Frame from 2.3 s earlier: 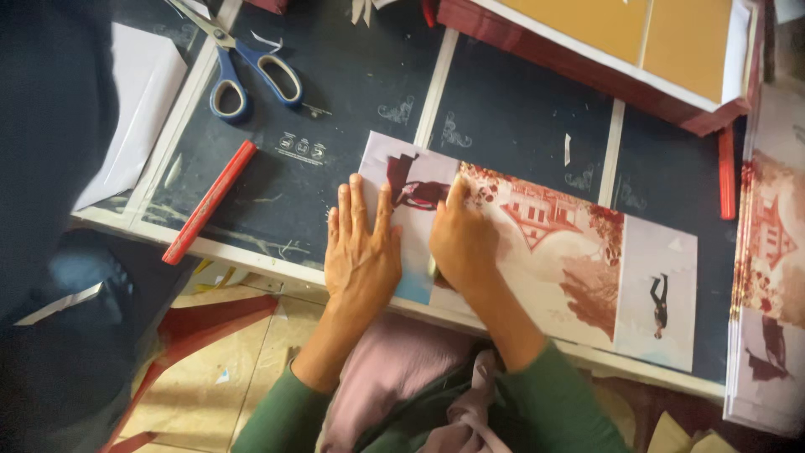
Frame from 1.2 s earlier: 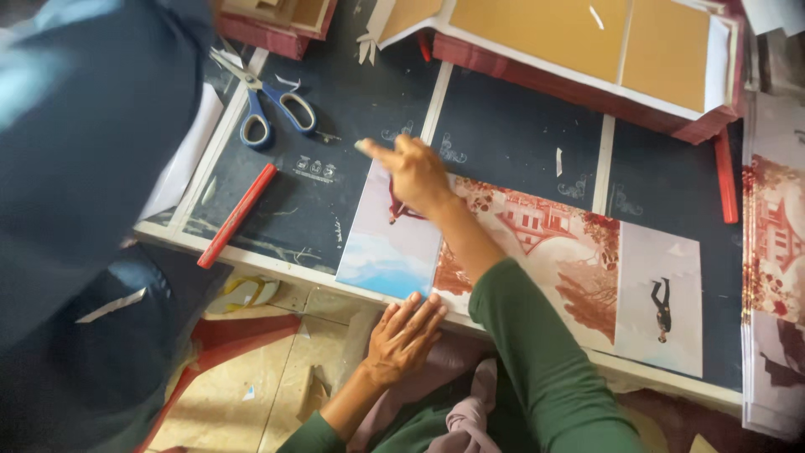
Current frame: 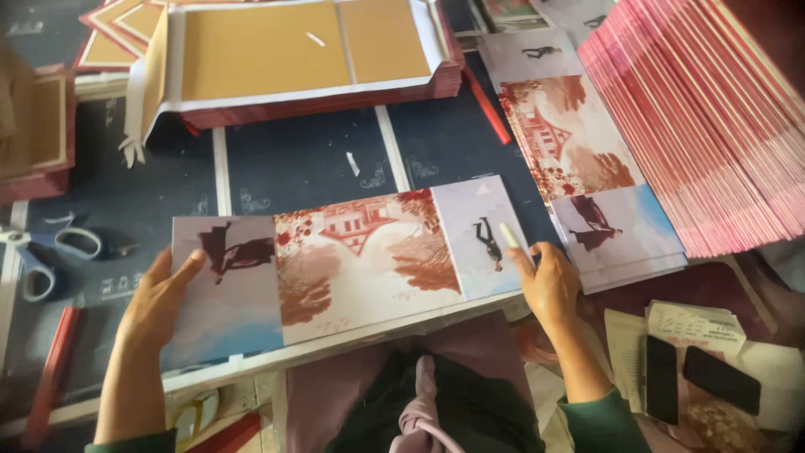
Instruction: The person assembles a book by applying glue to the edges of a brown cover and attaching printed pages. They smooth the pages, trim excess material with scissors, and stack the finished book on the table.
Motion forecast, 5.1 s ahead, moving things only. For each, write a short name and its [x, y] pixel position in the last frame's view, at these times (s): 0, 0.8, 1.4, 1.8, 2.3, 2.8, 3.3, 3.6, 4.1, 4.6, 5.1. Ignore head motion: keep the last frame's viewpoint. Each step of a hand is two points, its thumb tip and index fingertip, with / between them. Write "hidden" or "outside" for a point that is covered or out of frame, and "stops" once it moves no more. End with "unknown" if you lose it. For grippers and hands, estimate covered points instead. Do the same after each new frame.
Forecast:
printed cover with house and couple picture: [358, 267] [511, 165] [566, 149] stops
brown three-panel cover with white paper edges: [283, 50] [283, 50] [283, 50] [282, 51] [265, 227] [262, 248] [261, 244] [248, 230] [240, 229] stops
pale green folding tool: [513, 242] [693, 184] [705, 239] [700, 263] [527, 318] [464, 319] [522, 299] [479, 264] [414, 214] [402, 242] [423, 220]
left hand: [199, 259]/[200, 250] [486, 287]/[482, 274] [425, 174]/[424, 166] [336, 87]/[341, 82] [298, 326]/[314, 314] [455, 376]/[428, 320] [411, 317]/[403, 307] [399, 282]/[393, 273] [411, 293]/[379, 268] [395, 346]/[373, 268] [389, 289]/[370, 266]
right hand: [512, 260]/[535, 261] [655, 190]/[640, 216] [668, 243]/[676, 246] [669, 258]/[704, 264] [505, 332]/[502, 331] [453, 339]/[434, 338] [504, 310]/[488, 309] [492, 285]/[486, 267] [434, 226]/[419, 215] [426, 252]/[407, 248] [445, 238]/[430, 223]

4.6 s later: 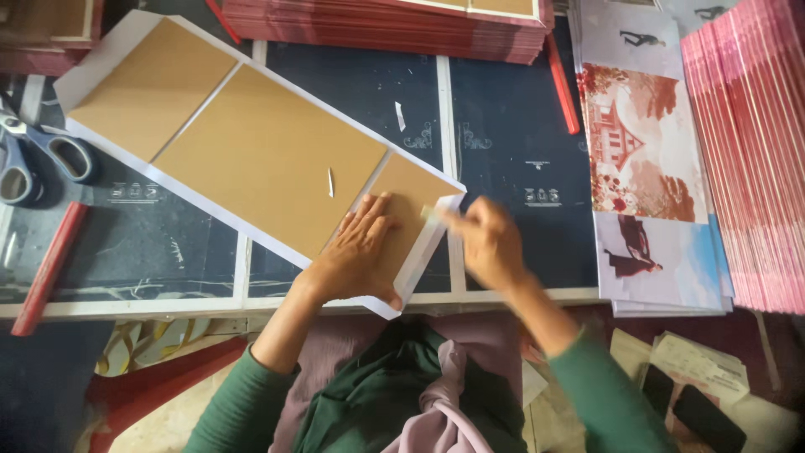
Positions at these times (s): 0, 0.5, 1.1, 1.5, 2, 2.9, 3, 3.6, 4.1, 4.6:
brown three-panel cover with white paper edges: [267, 161] [272, 165] [408, 249] [361, 232] [350, 239] [295, 237] [307, 238] [309, 243] [307, 240] [317, 232]
pale green folding tool: [436, 215] [465, 197] [619, 299] [563, 218] [342, 130] [204, 148] stops
left hand: [407, 323]/[400, 236] [415, 263]/[397, 233] [250, 186]/[189, 150] [184, 191]/[152, 178] [275, 202]/[203, 191] [227, 247]/[193, 233] [89, 221]/[50, 212] [67, 247]/[87, 216] [165, 262]/[176, 217] [165, 252]/[166, 226]
right hand: [459, 232]/[440, 223] [483, 222]/[472, 202] [575, 309]/[583, 316] [545, 240]/[569, 231] [362, 145]/[353, 133] [238, 161]/[209, 149] stops

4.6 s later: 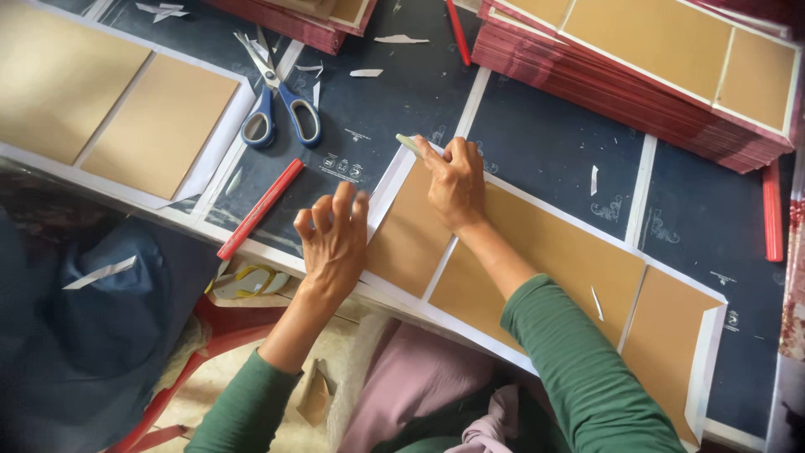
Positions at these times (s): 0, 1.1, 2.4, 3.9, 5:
brown three-panel cover with white paper edges: [538, 277] [538, 277] [535, 277] [541, 292] [491, 278]
pale green folding tool: [410, 145] [410, 144] [366, 208] [389, 259] [731, 255]
left hand: [349, 229]/[363, 208] [409, 251]/[375, 212] [426, 317]/[382, 260] [443, 345]/[397, 290] [651, 265]/[660, 251]
right hand: [432, 165]/[419, 147] [434, 165]/[419, 148] [397, 210]/[371, 211] [454, 271]/[397, 260] [681, 291]/[699, 266]

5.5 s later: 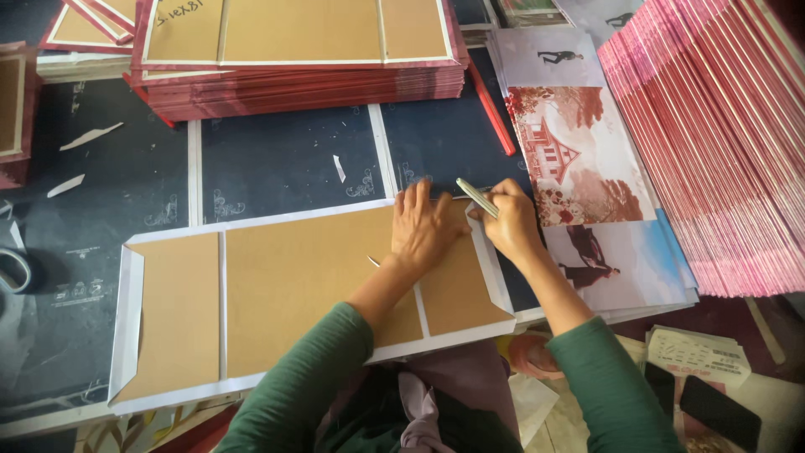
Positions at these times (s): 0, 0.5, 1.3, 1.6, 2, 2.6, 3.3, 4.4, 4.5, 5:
pale green folding tool: [477, 198] [467, 185] [474, 199] [474, 196] [440, 197] [394, 205] [400, 204] [320, 218] [349, 206] [326, 206]
left hand: [469, 239]/[447, 209] [462, 235]/[444, 206] [428, 237]/[418, 213] [429, 255]/[407, 208] [410, 241]/[395, 224] [372, 251]/[363, 223] [347, 264]/[331, 226] [315, 258]/[304, 230] [299, 268]/[296, 241] [289, 267]/[267, 235]
right hand: [470, 219]/[483, 211] [485, 209]/[477, 189] [482, 241]/[479, 209] [477, 234]/[481, 206] [452, 237]/[449, 221] [414, 246]/[402, 217] [414, 238]/[408, 210] [343, 257]/[327, 228] [369, 247]/[360, 214] [347, 247]/[336, 215]

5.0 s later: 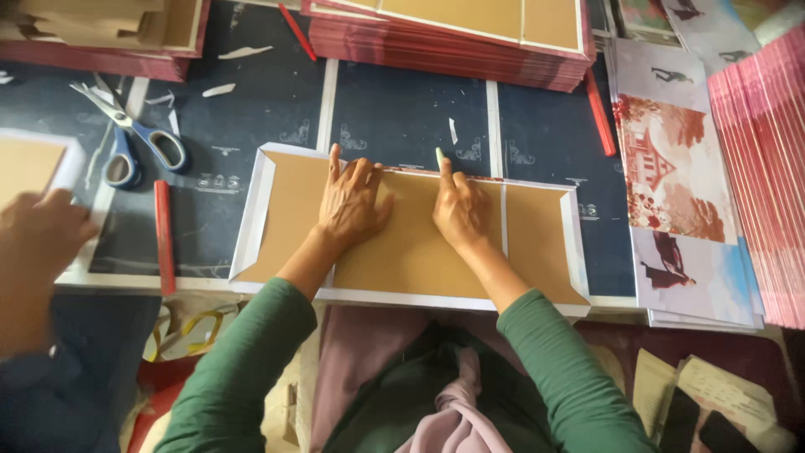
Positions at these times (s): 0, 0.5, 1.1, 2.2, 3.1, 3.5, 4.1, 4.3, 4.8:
brown three-panel cover with white paper edges: [415, 233] [418, 235] [419, 234] [415, 235] [413, 236] [420, 234] [412, 243] [412, 218] [430, 216]
pale green folding tool: [440, 159] [379, 165] [354, 157] [346, 152] [242, 158] [413, 165] [613, 185] stops
left hand: [394, 206]/[382, 172] [380, 214]/[368, 160] [360, 201]/[338, 164] [315, 186]/[277, 152] [227, 185]/[201, 161] [231, 188]/[211, 165] [404, 237]/[402, 167] [399, 194]/[395, 152] [405, 225]/[420, 225]
right hand: [448, 200]/[448, 169] [385, 208]/[382, 183] [372, 199]/[361, 164] [364, 185]/[362, 156] [278, 185]/[263, 160] [431, 200]/[429, 173] [452, 249]/[453, 162] [454, 224]/[455, 157] [519, 219]/[530, 207]

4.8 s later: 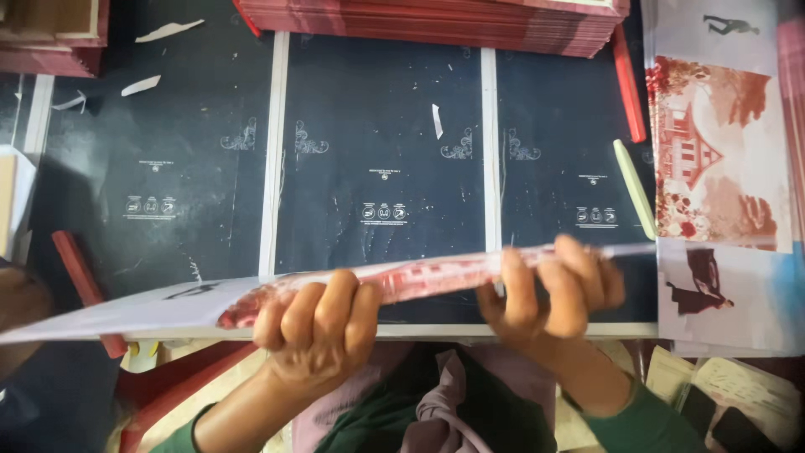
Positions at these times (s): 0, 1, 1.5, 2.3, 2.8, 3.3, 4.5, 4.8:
brown three-panel cover with white paper edges: [377, 283] [359, 211] [367, 208] [372, 203] stops
pale green folding tool: [634, 189] [542, 210] [577, 184] [505, 223] [436, 263] [466, 241] [431, 249] [372, 280]
left hand: [343, 297]/[364, 295] [528, 231]/[509, 171] [496, 248]/[481, 196] [440, 271]/[431, 226] [424, 277]/[412, 227] [381, 302]/[370, 249] [330, 314]/[316, 272] [311, 331]/[295, 282]
right hand: [500, 284]/[516, 265] [554, 235]/[547, 224] [597, 219]/[586, 195] [525, 263]/[503, 238] [460, 293]/[438, 278] [493, 279]/[470, 258] [439, 288]/[419, 268] [393, 316]/[366, 297]

